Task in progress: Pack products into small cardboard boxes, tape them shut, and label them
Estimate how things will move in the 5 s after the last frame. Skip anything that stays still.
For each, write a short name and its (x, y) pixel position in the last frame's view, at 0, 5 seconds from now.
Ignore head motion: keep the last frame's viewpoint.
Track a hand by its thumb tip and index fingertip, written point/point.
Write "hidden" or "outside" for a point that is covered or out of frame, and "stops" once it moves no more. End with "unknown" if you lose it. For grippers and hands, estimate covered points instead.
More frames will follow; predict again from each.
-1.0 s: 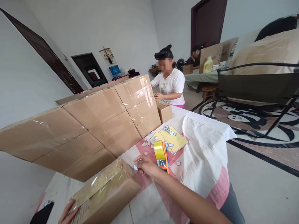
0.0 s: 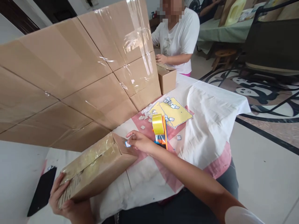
taped small cardboard box: (96, 169) (112, 95)
left hand: (67, 201)/(72, 186) (43, 150)/(49, 147)
right hand: (126, 142)/(127, 138) (26, 155)/(31, 144)

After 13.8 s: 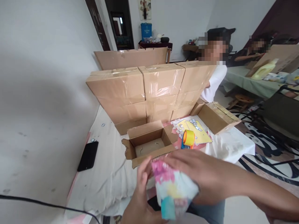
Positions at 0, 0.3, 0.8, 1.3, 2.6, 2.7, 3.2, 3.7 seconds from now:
small cardboard box with open flaps: (149, 145) (149, 145) (149, 145) (149, 145) (156, 147) (159, 146) (158, 145) (156, 145)
colorful soft product packet: (173, 188) (145, 137) (142, 144) (143, 144) (156, 146) stops
left hand: (170, 209)/(149, 170) (124, 185)/(109, 170) (118, 190)/(116, 176) (124, 185)/(124, 173) (139, 169)/(131, 153) (142, 171)/(137, 152) (141, 165)/(137, 152) (140, 152)/(132, 144)
right hand: (185, 195)/(161, 161) (156, 146)/(140, 126) (149, 151)/(139, 139) (149, 146)/(142, 141) (157, 141)/(151, 134) (174, 123)/(170, 118) (185, 144)/(172, 143) (175, 141)/(176, 129)

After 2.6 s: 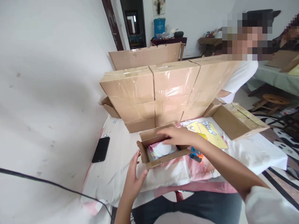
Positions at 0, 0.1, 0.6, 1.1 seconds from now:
left hand: (146, 168)/(139, 152) (149, 171)/(144, 152) (148, 165)/(144, 151) (147, 152)/(140, 143)
right hand: (165, 143)/(159, 135) (184, 125)/(180, 120) (196, 149)/(181, 146) (185, 144)/(186, 131)

